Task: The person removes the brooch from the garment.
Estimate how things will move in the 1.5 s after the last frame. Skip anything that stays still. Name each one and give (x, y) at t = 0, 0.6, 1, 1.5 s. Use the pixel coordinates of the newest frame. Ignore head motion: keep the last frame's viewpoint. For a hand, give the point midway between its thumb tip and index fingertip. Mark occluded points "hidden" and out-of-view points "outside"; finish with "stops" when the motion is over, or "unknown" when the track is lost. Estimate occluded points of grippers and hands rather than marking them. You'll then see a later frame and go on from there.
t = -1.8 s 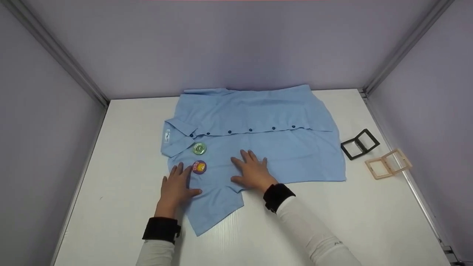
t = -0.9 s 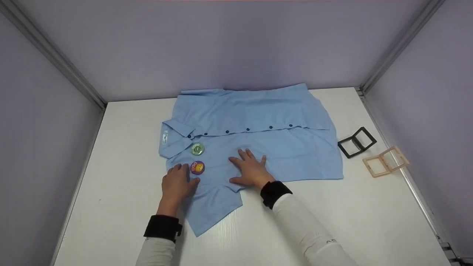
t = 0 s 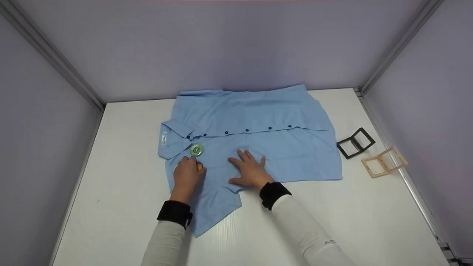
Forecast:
left hand: (199, 168) (195, 168) (192, 161) (190, 160)

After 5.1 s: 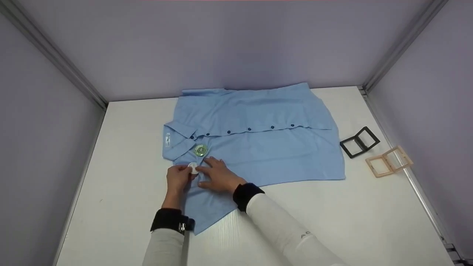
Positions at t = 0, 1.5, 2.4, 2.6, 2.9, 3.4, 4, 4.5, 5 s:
purple and yellow round brooch: (193, 168) (192, 166) (192, 170) (192, 172) (190, 172) (189, 179) (189, 179) (199, 171) (215, 172)
left hand: (190, 169) (190, 166) (189, 169) (188, 170) (184, 169) (181, 177) (181, 177) (194, 169) (210, 169)

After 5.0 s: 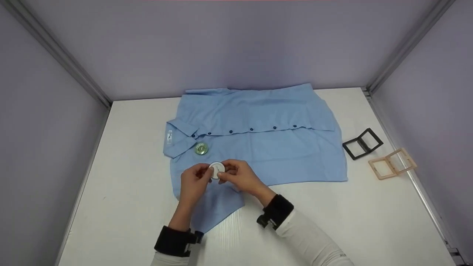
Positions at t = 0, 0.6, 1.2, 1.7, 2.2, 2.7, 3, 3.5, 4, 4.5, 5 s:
purple and yellow round brooch: (217, 171) (220, 171) (221, 172) (221, 176) (222, 175) (223, 174) (223, 173) (219, 170) (226, 168) (233, 167) (267, 161)
left hand: (211, 168) (216, 169) (217, 170) (217, 173) (217, 172) (219, 171) (218, 171) (214, 168) (221, 175) (231, 179) (229, 181)
right hand: (216, 171) (219, 171) (220, 171) (220, 175) (221, 168) (222, 169) (224, 168) (224, 169) (230, 167) (237, 165) (270, 159)

